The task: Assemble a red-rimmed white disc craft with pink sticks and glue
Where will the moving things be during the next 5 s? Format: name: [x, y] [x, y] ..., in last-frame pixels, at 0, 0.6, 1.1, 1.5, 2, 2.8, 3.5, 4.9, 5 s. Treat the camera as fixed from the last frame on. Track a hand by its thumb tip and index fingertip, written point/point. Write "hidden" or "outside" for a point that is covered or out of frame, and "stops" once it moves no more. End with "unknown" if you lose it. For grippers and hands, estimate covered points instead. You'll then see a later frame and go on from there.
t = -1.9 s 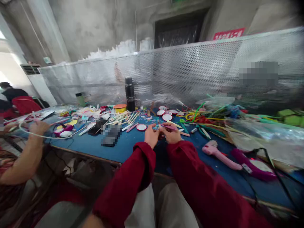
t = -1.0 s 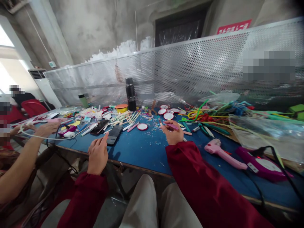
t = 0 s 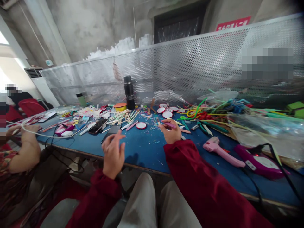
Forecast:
left hand: [123, 143]/[121, 130] [163, 130]/[165, 131] [164, 128]/[163, 131] [160, 128]/[160, 126] [159, 127]/[157, 128] stops
right hand: [159, 124]/[163, 121] [162, 123]/[167, 121] [159, 123]/[163, 121] [170, 119]/[167, 119] [165, 122]/[163, 124] stops

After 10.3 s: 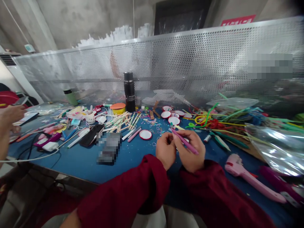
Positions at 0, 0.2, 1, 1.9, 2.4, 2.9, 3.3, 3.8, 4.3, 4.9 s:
pink marker pen: [185, 142] [180, 136] [180, 138] [180, 138] [181, 138] [180, 138] stops
small wooden stick piece: [173, 137] [168, 134] [167, 134] [167, 133] [167, 133] [167, 134] [166, 133] [167, 133] [166, 133] [166, 136]
left hand: [177, 138]/[177, 139] [172, 136]/[170, 139] [171, 135]/[170, 136] [171, 135]/[170, 136] [171, 135]/[170, 135] [170, 134]/[169, 137] [170, 135]/[169, 136] [170, 135]/[170, 135] [171, 135]/[168, 136] [169, 136]/[168, 137]
right hand: [175, 136]/[177, 133] [172, 131]/[172, 130] [169, 132]/[171, 133] [170, 131]/[172, 132] [171, 131]/[173, 132] [170, 132]/[172, 133] [170, 132]/[172, 133] [170, 131]/[172, 132] [170, 132]/[171, 131] [175, 136]/[173, 135]

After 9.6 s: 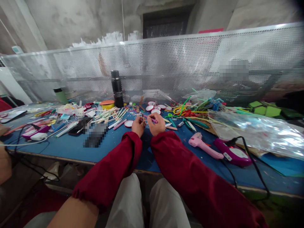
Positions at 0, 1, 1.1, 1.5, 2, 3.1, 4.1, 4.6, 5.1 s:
pink marker pen: [153, 120] [153, 120] [154, 120] [155, 119] [160, 117] [155, 121] stops
right hand: [149, 117]/[149, 118] [147, 121]/[150, 117] [147, 120]/[150, 117] [146, 119]/[151, 117] [158, 112]/[154, 111] [150, 118]/[151, 120] stops

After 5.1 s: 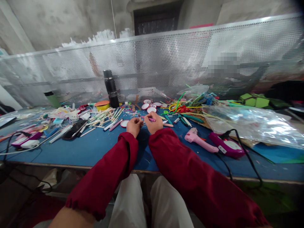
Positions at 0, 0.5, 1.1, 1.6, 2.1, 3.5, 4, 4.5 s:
pink marker pen: [151, 120] [151, 120] [152, 119] [151, 119] [151, 119] [152, 118] [158, 114] [157, 113]
right hand: [147, 117]/[147, 119] [146, 116]/[146, 119] [147, 116]/[147, 118] [146, 116]/[147, 119] [146, 117]/[147, 119] [146, 116]/[147, 119] [151, 111]/[151, 112] [150, 111]/[151, 113]

